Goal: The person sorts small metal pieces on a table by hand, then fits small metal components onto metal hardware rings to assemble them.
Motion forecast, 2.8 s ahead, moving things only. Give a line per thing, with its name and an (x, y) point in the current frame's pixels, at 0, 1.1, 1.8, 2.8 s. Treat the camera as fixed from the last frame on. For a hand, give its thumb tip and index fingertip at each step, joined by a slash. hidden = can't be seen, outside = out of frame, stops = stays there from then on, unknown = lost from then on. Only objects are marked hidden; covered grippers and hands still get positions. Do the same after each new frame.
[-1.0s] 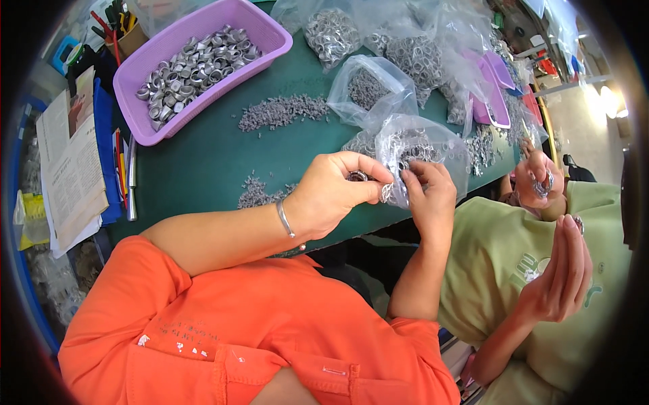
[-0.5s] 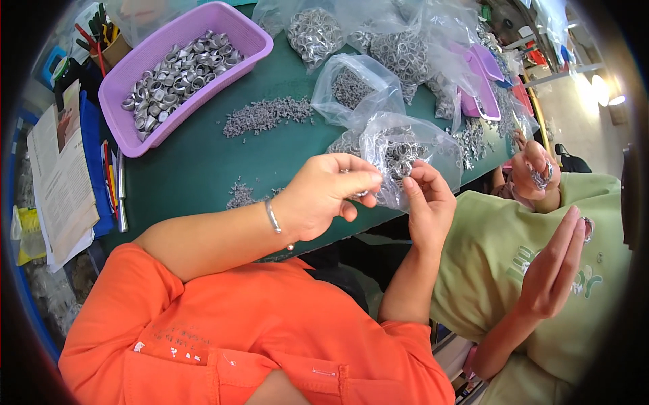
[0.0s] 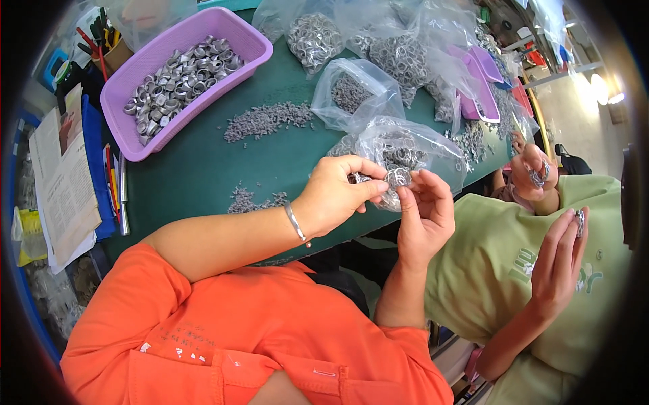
single silver metal ring: (400, 178) (464, 166) (469, 169) (398, 175)
left hand: (386, 184)/(384, 177) (387, 185)/(386, 170) (387, 176)/(387, 161) (382, 181)/(385, 168)
right hand: (399, 189)/(413, 178) (464, 173)/(465, 167) (471, 175)/(472, 169) (398, 186)/(405, 169)

